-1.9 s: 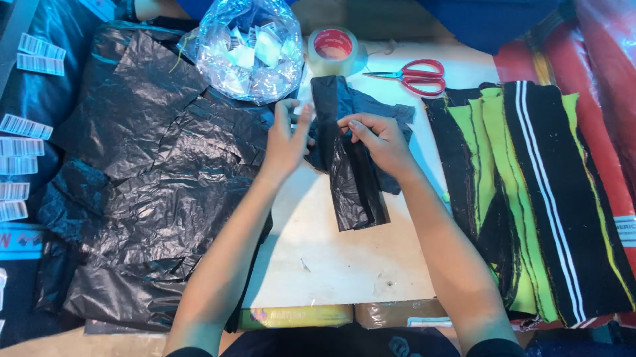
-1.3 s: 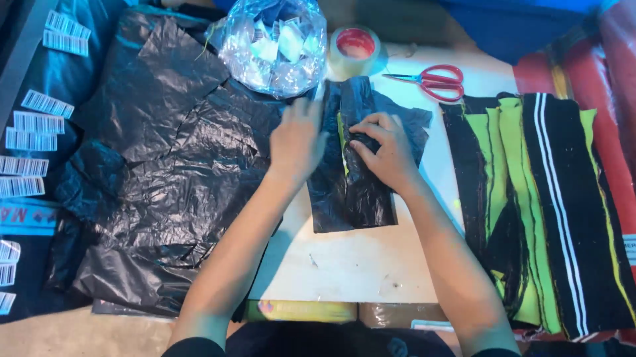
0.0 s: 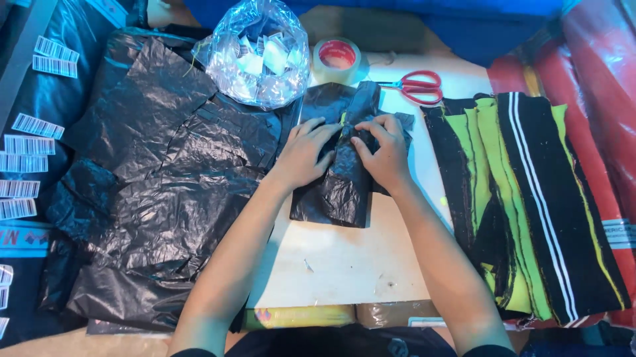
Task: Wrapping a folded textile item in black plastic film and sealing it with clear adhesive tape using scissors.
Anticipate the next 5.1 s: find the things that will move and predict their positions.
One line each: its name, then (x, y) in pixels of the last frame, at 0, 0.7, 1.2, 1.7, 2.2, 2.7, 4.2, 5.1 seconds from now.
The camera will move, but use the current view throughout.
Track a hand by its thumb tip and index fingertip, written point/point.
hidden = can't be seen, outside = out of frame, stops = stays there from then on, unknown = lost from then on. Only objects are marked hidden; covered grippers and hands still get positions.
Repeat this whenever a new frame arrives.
folded lime-green textile with white stripes: hidden hidden (350, 145) (348, 146) (344, 146) (345, 146) (347, 148) (327, 151)
left hand: (332, 154)/(340, 127) (329, 157)/(333, 130) (332, 152)/(343, 123) (323, 147)/(335, 116) (322, 148)/(328, 124) (334, 153)/(342, 118) (349, 163)/(350, 135) (340, 139)/(330, 138)
right hand: (355, 134)/(358, 128) (349, 136)/(348, 130) (412, 133)/(420, 103) (358, 138)/(358, 119) (343, 147)/(341, 128) (346, 144)/(347, 125) (398, 132)/(390, 131) (357, 120)/(353, 104)

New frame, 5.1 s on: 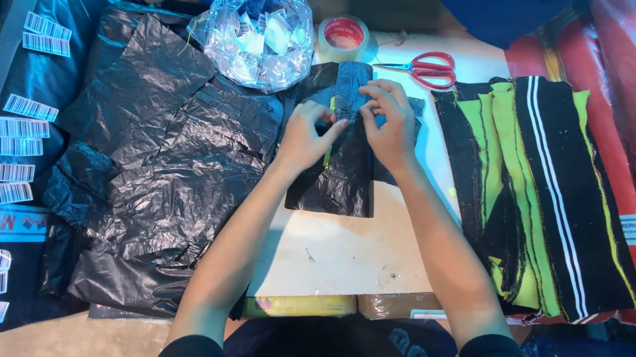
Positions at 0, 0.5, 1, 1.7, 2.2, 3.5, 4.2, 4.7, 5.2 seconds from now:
black plastic wrapping sheet: (340, 144) (337, 143) (335, 144) (331, 143) (328, 141) (332, 141) (326, 141) (325, 143) (332, 142)
left hand: (344, 124)/(334, 124) (324, 127)/(323, 124) (322, 128)/(319, 117) (322, 129)/(323, 120) (299, 121)/(297, 108) (323, 104)/(326, 109) (300, 104)/(302, 108) (299, 115)/(295, 113) (320, 133)/(318, 119)
right hand: (363, 104)/(359, 87) (366, 111)/(365, 99) (339, 127)/(337, 115) (336, 130)/(333, 123) (336, 131)/(322, 129) (339, 129)/(328, 129) (332, 130)/(319, 130) (336, 134)/(322, 131) (344, 130)/(328, 116)

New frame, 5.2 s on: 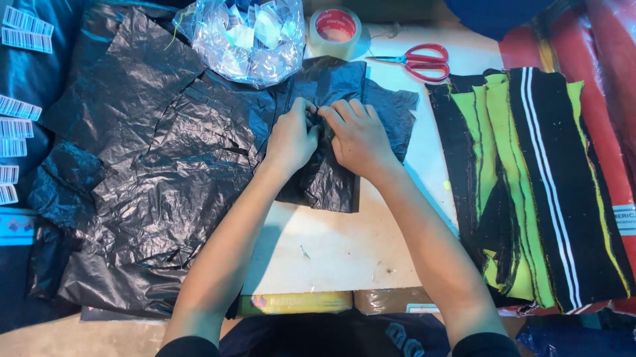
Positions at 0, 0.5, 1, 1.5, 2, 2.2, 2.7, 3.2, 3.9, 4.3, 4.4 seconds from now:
black plastic wrapping sheet: (325, 137) (324, 135) (332, 128) (342, 135) (346, 136) (346, 135) (349, 134) (347, 136) (348, 136) (340, 135) (338, 137)
left hand: (313, 128)/(311, 114) (310, 127)/(314, 114) (321, 131)/(322, 126) (326, 133)/(324, 129) (340, 135)/(322, 131) (343, 139)/(324, 132) (341, 135)/(323, 135) (322, 124)/(311, 130) (322, 121)/(310, 129) (317, 117)/(311, 113) (318, 113)/(315, 104)
right hand: (337, 125)/(320, 110) (334, 124)/(323, 115) (335, 113)/(336, 110) (346, 111)/(358, 115) (348, 112)/(360, 116) (348, 114)/(363, 120) (360, 106)/(371, 122) (361, 105)/(371, 119) (374, 106)/(392, 99) (343, 139)/(342, 136) (342, 140)/(341, 135)

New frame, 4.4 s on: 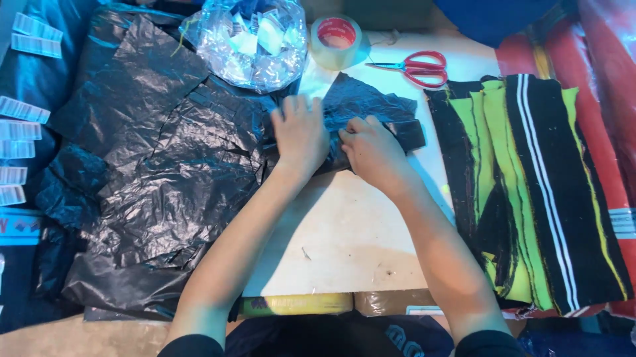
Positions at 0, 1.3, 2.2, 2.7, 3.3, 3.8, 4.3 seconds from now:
black plastic wrapping sheet: (338, 141) (344, 125) (344, 127) (344, 126) (353, 127) stops
left hand: (319, 117)/(316, 108) (335, 118)/(338, 116) (332, 123)/(334, 120) (333, 115)/(337, 98) (339, 122)/(337, 101) (345, 132)/(350, 118) (341, 134)/(342, 128)
right hand: (342, 144)/(341, 139) (343, 143)/(348, 123) (341, 149)/(346, 111) (341, 152)/(349, 112) (369, 140)/(414, 96) (352, 138)/(349, 117) (349, 141)/(357, 131)

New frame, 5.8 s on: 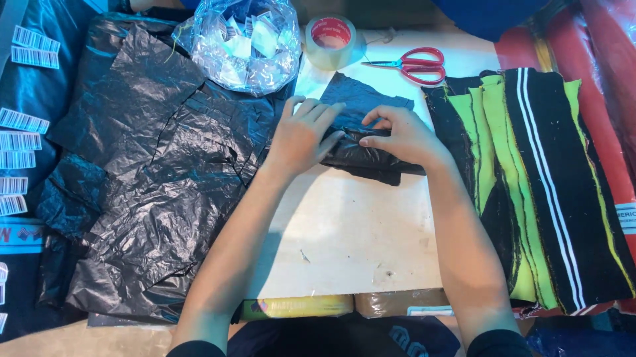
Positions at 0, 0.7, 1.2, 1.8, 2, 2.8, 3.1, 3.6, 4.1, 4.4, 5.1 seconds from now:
black plastic wrapping sheet: (348, 147) (334, 141) (363, 150) (357, 149) stops
clear tape roll with red core: (331, 42) (331, 42) (331, 42) (331, 42) (331, 42) (331, 39) (348, 26) (373, 53) (342, 75) (354, 82) (350, 88)
left hand: (340, 132)/(341, 110) (291, 104)/(289, 96) (342, 130)/(340, 107) (342, 131)/(341, 111) (342, 131)/(342, 115) (324, 69)/(332, 50) (348, 53)/(346, 43) (353, 95)/(346, 69) (347, 107)/(306, 59) (366, 121)/(321, 64) (367, 127)/(323, 66)
right hand: (364, 140)/(360, 123) (364, 139)/(368, 117) (400, 139)/(398, 116) (385, 100)/(386, 73) (358, 131)/(368, 109) (391, 93)/(388, 92) (394, 85)/(395, 73) (377, 81)/(372, 71) (360, 100)/(361, 100) (369, 96)/(365, 102) (371, 101)/(368, 111)

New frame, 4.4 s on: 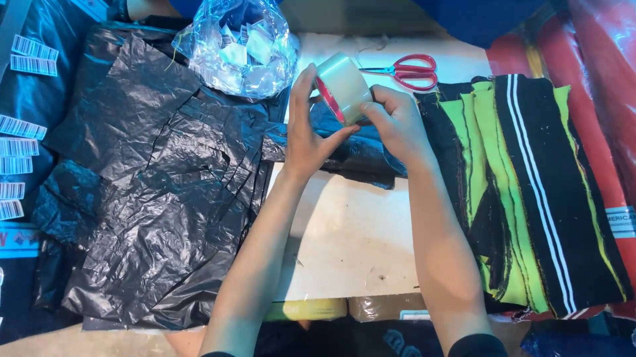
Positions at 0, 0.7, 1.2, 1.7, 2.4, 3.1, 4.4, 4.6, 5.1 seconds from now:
clear tape roll with red core: (344, 89) (339, 94) (345, 99) (336, 96) (338, 100) (338, 98) (358, 94) stops
left hand: (356, 127)/(312, 72) (357, 132)/(313, 73) (358, 126)/(339, 98) (354, 133)/(305, 74) (346, 119)/(331, 98) (356, 132)/(311, 79) (338, 123)/(314, 84) (335, 115)/(321, 93) (332, 114)/(324, 92)
right hand: (359, 103)/(356, 108) (361, 108)/(359, 117) (358, 115)/(354, 122) (361, 114)/(351, 117) (355, 112)/(348, 112) (360, 112)/(349, 111) (371, 102)/(379, 63) (368, 107)/(375, 69) (362, 109)/(380, 67)

